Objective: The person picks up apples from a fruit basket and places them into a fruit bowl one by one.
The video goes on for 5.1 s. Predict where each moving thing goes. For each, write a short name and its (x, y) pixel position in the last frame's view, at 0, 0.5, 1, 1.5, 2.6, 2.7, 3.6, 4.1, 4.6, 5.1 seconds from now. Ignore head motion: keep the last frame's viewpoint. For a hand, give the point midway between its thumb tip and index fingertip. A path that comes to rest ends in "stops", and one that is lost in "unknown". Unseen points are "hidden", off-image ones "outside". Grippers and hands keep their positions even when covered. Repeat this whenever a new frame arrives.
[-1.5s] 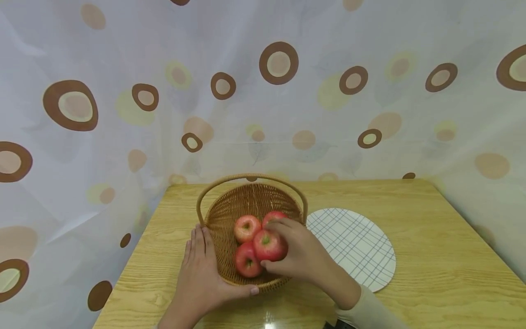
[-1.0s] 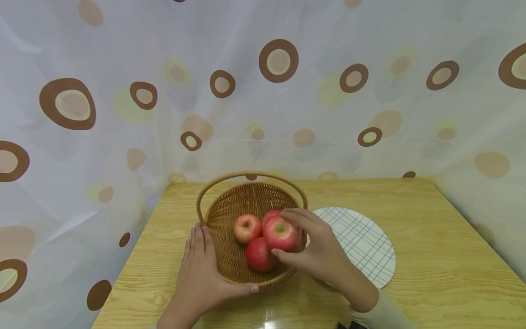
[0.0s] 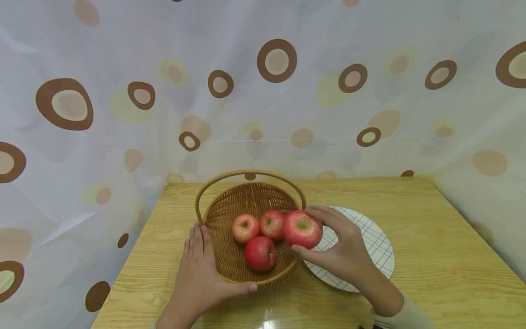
red apple: (302, 230) (313, 229) (328, 226) (340, 222) (348, 218) stops
right hand: (304, 228) (317, 227) (330, 224) (341, 218) (349, 210) (349, 210) (348, 213) (346, 213) (333, 218) (319, 229)

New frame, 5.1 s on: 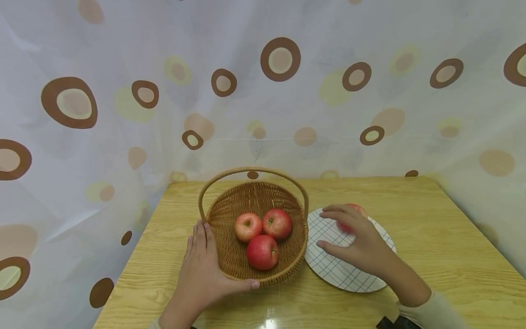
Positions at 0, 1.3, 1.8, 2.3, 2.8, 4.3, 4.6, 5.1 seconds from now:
right hand: (322, 228) (291, 238) (283, 241) (276, 243) (273, 246) (266, 251) stops

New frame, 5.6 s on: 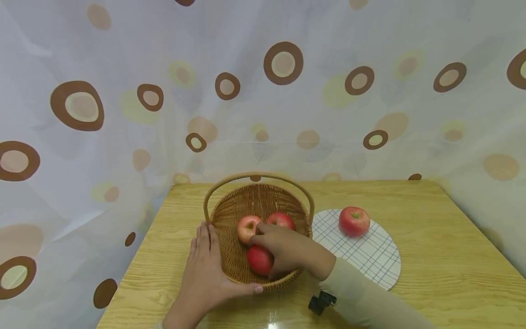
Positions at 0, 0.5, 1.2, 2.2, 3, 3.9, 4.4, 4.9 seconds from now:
deep red apple: (262, 259) (259, 258) (255, 254) (265, 243) (275, 240) (293, 238) (307, 237) (319, 233)
right hand: (264, 258) (261, 256) (258, 253) (269, 244) (278, 244) (297, 238) (310, 237) (321, 234)

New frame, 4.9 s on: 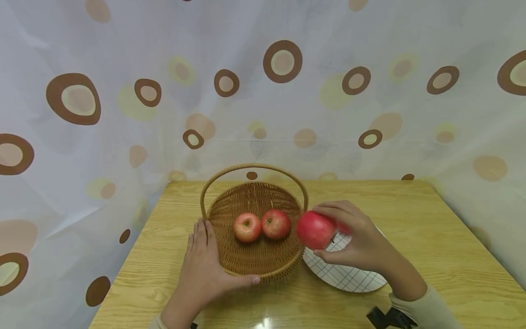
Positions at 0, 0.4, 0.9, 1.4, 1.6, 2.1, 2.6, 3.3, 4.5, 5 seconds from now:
deep red apple: (316, 229) (320, 230) (325, 230) (330, 226) (330, 225) (327, 226) (325, 227) (323, 224) stops
right hand: (318, 231) (322, 231) (327, 231) (329, 225) (329, 224) (327, 225) (323, 225) (323, 221) (320, 215) (319, 213)

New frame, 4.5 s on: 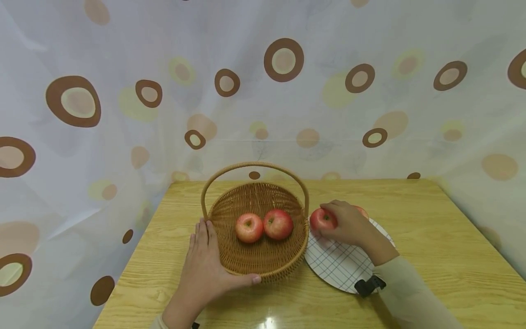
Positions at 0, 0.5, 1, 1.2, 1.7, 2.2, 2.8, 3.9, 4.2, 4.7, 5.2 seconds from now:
right hand: (323, 215) (322, 214) (321, 213) (320, 214) (312, 224) (297, 227) (283, 227) (274, 220) (275, 221) (278, 224) (281, 228)

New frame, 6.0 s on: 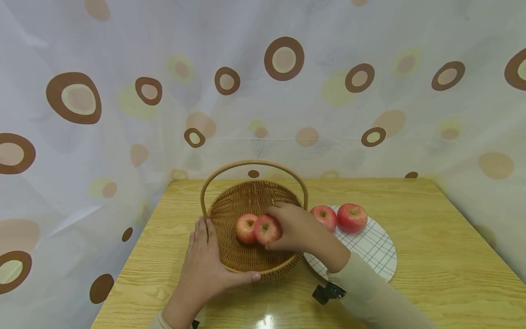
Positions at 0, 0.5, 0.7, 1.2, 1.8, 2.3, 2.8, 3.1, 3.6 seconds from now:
pinkish red apple: (268, 229) (271, 229) (273, 229) (287, 225) (308, 223) (332, 224) (347, 231) (353, 236) (360, 241)
right hand: (271, 227) (273, 227) (275, 227) (289, 222) (312, 221) (333, 221) (347, 227) (354, 230) (361, 235)

